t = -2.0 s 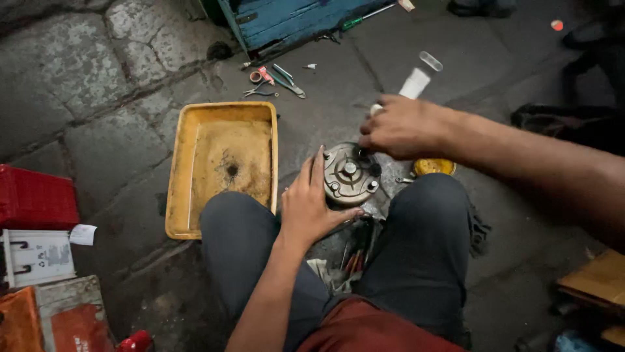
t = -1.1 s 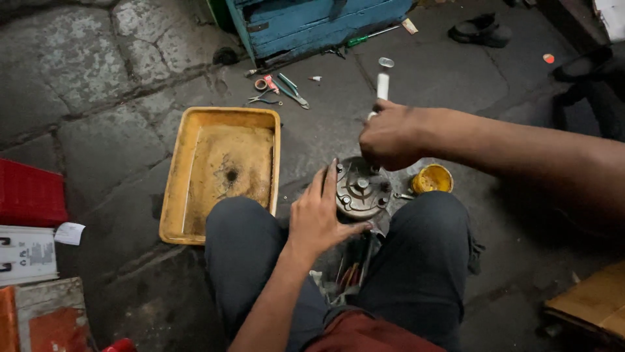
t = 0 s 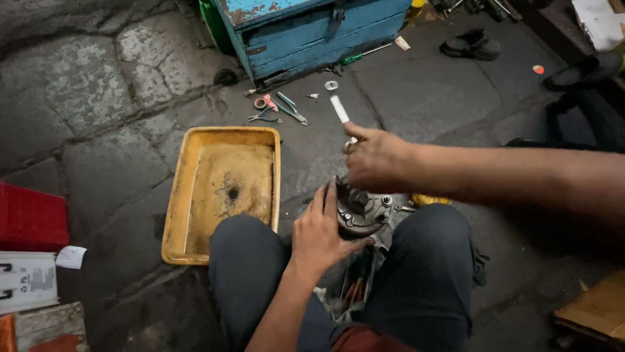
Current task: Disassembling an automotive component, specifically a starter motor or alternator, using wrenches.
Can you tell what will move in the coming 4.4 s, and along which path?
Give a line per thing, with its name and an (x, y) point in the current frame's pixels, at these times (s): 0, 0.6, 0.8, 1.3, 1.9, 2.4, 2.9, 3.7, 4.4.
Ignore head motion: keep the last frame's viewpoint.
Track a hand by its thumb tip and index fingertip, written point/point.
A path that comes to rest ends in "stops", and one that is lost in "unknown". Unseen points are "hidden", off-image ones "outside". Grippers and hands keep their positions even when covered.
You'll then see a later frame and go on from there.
long silver ring wrench: (349, 132) (435, 218) (389, 166) (361, 131) (421, 161) (410, 131) (355, 130) (430, 180) (380, 141)
starter motor with round metal end cover: (360, 205) (361, 204) (362, 204) (361, 205) (360, 203) (359, 203) (357, 202) (357, 199) (350, 198)
left hand: (372, 242)/(330, 180) (370, 242)/(331, 177) (370, 241)/(331, 178) (373, 243)/(331, 178) (372, 240)/(331, 176) (372, 241)/(330, 177) (369, 239)/(326, 176) (368, 237)/(326, 172) (365, 234)/(320, 169)
right hand: (366, 185)/(377, 179) (374, 187)/(387, 191) (382, 171)/(383, 165) (376, 173)/(382, 173) (381, 186)/(383, 181) (375, 179)/(392, 175) (371, 177)/(377, 176) (369, 175)/(383, 182) (375, 190)/(368, 176)

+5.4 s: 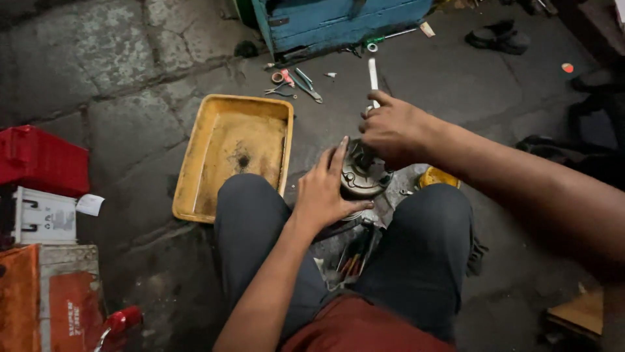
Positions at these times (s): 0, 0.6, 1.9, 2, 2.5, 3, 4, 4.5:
long silver ring wrench: (375, 99) (451, 128) (437, 139) (437, 138) (432, 120) (417, 123) (354, 102) (392, 97)
right hand: (391, 154)/(388, 146) (387, 132)/(400, 131) (390, 165)/(383, 142) (391, 165)/(387, 147) (397, 162)/(384, 147) (405, 128)/(417, 131) (373, 145)/(383, 146) (396, 144)/(393, 143)

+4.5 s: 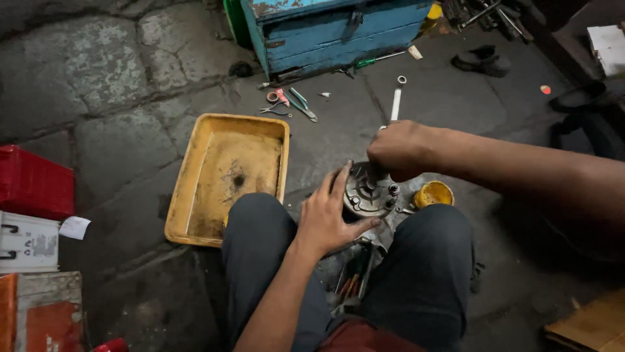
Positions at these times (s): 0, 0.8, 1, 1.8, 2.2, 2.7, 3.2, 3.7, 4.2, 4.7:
long silver ring wrench: (394, 122) (440, 157) (392, 169) (444, 239) (453, 256) (459, 262) (450, 258) (423, 155) (419, 165) (433, 204)
left hand: (379, 225)/(347, 161) (378, 226)/(349, 161) (379, 232)/(339, 159) (375, 228)/(337, 167) (371, 227)/(338, 165) (367, 227)/(337, 162) (371, 234)/(337, 160) (381, 226)/(335, 161) stops
right hand: (398, 168)/(395, 166) (386, 175)/(389, 171) (391, 177)/(382, 171) (434, 225)/(431, 234) (436, 229)/(429, 230) (442, 232)/(435, 232) (422, 231)/(421, 232) (394, 206)/(388, 193) (389, 206)/(388, 198) (460, 214)/(463, 203)

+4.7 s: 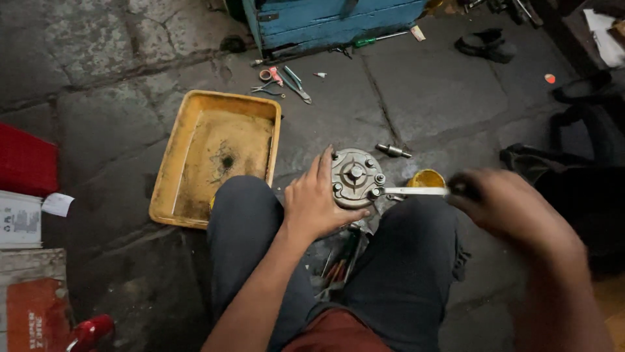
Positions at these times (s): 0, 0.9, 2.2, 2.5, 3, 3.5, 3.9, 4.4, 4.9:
long silver ring wrench: (425, 192) (359, 247) (434, 185) (433, 218) (370, 259) (329, 211) (362, 187) (410, 151) (430, 220)
left hand: (366, 214)/(327, 146) (369, 213)/(329, 143) (368, 213)/(330, 145) (368, 213)/(330, 144) (372, 217)/(334, 151) (369, 222)/(334, 151) (368, 218)/(328, 172) (370, 213)/(330, 145) (368, 212)/(329, 143)
right hand: (451, 203)/(455, 192) (353, 311)/(343, 293) (476, 167)/(485, 171) (480, 240)/(486, 238) (393, 329)/(387, 319) (273, 237)/(269, 232) (295, 127)/(294, 116) (427, 111)/(435, 111) (473, 244)/(481, 245)

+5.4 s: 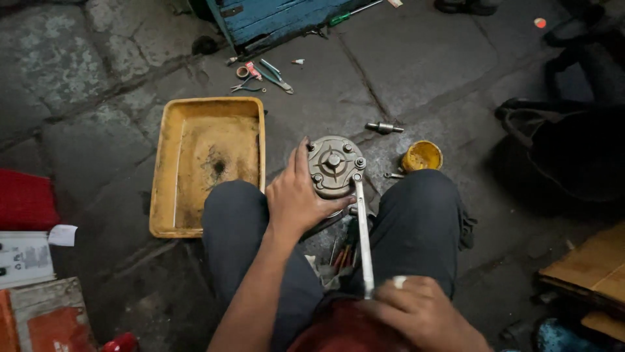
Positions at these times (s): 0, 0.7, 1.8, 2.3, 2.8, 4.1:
long silver ring wrench: (365, 244) hidden (402, 234) (333, 217) (343, 131) (343, 223)
left hand: (353, 201)/(301, 139) (356, 200)/(315, 150) (355, 200)/(306, 139) (362, 201)/(311, 140) (361, 204)/(309, 144) (362, 197)/(312, 138)
right hand: (380, 318)/(366, 301) (253, 142)/(248, 136) (425, 275)/(433, 275) (304, 267)/(297, 257) (305, 94)/(308, 83) (317, 286)/(313, 273)

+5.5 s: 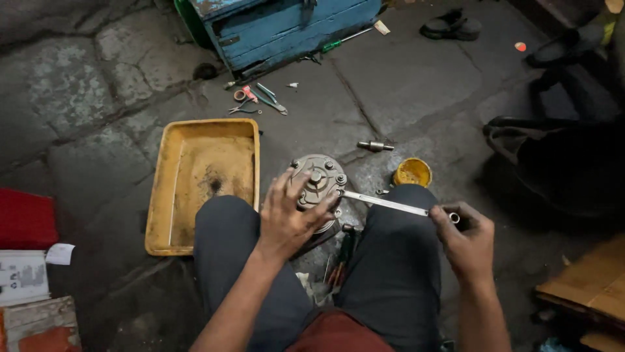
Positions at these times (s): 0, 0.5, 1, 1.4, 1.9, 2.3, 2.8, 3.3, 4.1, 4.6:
long silver ring wrench: (396, 205) (393, 204) (397, 200) (391, 199) (387, 191) (386, 203) (360, 251) (307, 240) (286, 178) (333, 153)
starter motor with round metal end cover: (317, 182) (314, 181) (314, 179) (313, 182) (311, 183) (314, 186) (313, 189) (324, 195) (314, 186) (319, 187)
left hand: (335, 217)/(336, 193) (334, 210)/(336, 190) (333, 210)/(336, 188) (332, 211)/(335, 190) (331, 212)/(334, 192) (331, 215)/(333, 194) (332, 215)/(329, 191) (351, 210)/(305, 170) (349, 210)/(293, 175) (347, 211)/(291, 167)
right hand: (433, 209)/(433, 213) (442, 214)/(445, 209) (446, 207)/(445, 205) (453, 191)/(428, 204) (456, 177)/(430, 192) (450, 201)/(429, 214) (391, 298)/(389, 293) (295, 282)/(300, 280) (231, 174)/(232, 160) (310, 105)/(315, 96)

